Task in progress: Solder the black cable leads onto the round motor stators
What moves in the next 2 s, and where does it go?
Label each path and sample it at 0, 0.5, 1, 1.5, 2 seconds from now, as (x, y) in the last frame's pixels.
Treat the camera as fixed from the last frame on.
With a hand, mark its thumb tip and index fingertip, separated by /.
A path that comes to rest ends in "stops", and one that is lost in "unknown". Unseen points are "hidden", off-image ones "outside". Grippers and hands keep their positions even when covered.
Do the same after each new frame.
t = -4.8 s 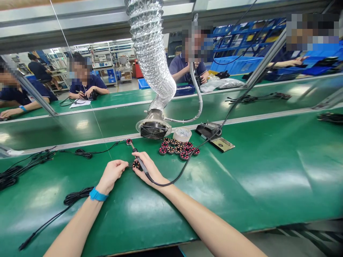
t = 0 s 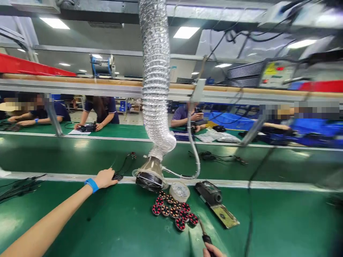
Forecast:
soldering iron: hidden hidden outside outside (264, 231)
round motor stator: (129, 156) (112, 163) stops
round motor stator: (133, 156) (117, 163) stops
bundled black cable: (115, 177) (94, 154) (81, 162) stops
bundled black cable: (116, 176) (93, 152) (82, 159) stops
left hand: (116, 181)/(113, 178) (111, 160)/(111, 156) (117, 207)/(120, 197) (116, 205)/(117, 201) (118, 205)/(119, 202)

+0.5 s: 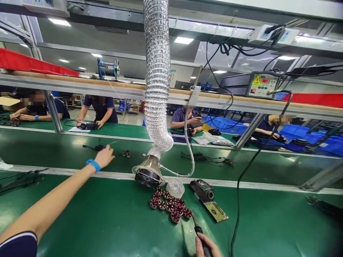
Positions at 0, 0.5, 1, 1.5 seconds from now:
soldering iron: hidden (205, 247) (227, 247) (250, 223)
bundled black cable: (100, 148) (88, 155) stops
bundled black cable: (99, 147) (89, 152) stops
left hand: (114, 156)/(113, 152) (118, 199)/(121, 191) (117, 197)/(118, 194) (119, 197)/(120, 195)

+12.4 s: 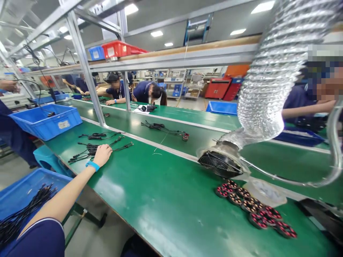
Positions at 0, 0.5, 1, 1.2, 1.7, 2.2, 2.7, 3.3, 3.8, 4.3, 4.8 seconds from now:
soldering iron: hidden hidden outside outside (275, 231) (256, 221) (236, 234) (189, 195) (184, 185) (189, 186) (188, 186)
bundled black cable: (99, 153) (112, 172) (127, 178) (127, 178) (127, 178) (143, 178) (123, 172) (126, 173) stops
round motor stator: hidden hidden hidden hidden hidden hidden (227, 224) (181, 190) (176, 180) (180, 179) (179, 179)
left hand: (112, 150)/(112, 152) (127, 173)/(127, 174) (150, 164)/(151, 160) (159, 157)/(160, 153) (165, 161)/(163, 164) (163, 176)/(156, 171) (158, 185)/(154, 179) (170, 191)/(164, 189) (174, 172)/(179, 176) stops

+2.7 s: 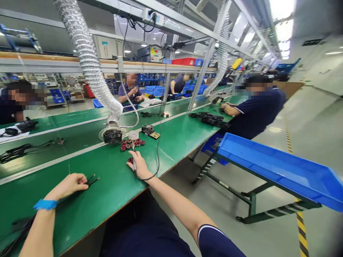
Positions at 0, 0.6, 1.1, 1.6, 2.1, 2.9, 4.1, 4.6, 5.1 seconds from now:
soldering iron: (134, 161) (111, 168) (106, 166) (108, 163) stops
bundled black cable: (32, 221) (42, 220) stops
round motor stator: (130, 161) (106, 171) (99, 169) (102, 166) (100, 166) (101, 166) (102, 167) (101, 167) (102, 164)
left hand: (89, 186)/(83, 186) (99, 178)/(96, 184) (95, 166)/(100, 165) (97, 167)/(101, 166) (96, 165)/(99, 166) (97, 165)/(98, 166) (92, 209)/(97, 196) unknown
right hand: (128, 164)/(128, 153) (104, 174)/(102, 163) (101, 172)/(96, 164) (104, 168)/(98, 160) (104, 169)/(98, 161) (104, 168)/(99, 160) (102, 168)/(100, 161) (101, 168)/(99, 161) (105, 167)/(99, 159)

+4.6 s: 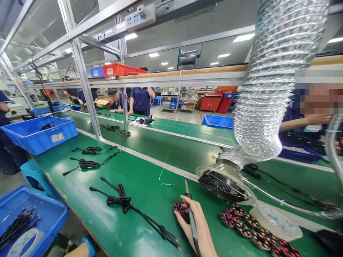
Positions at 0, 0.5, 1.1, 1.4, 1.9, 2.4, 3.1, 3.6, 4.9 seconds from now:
round motor stator: (179, 208) (183, 206) (183, 206) (183, 205) (182, 206) (184, 206) stops
right hand: (178, 208)/(181, 197) (183, 213)/(183, 196) stops

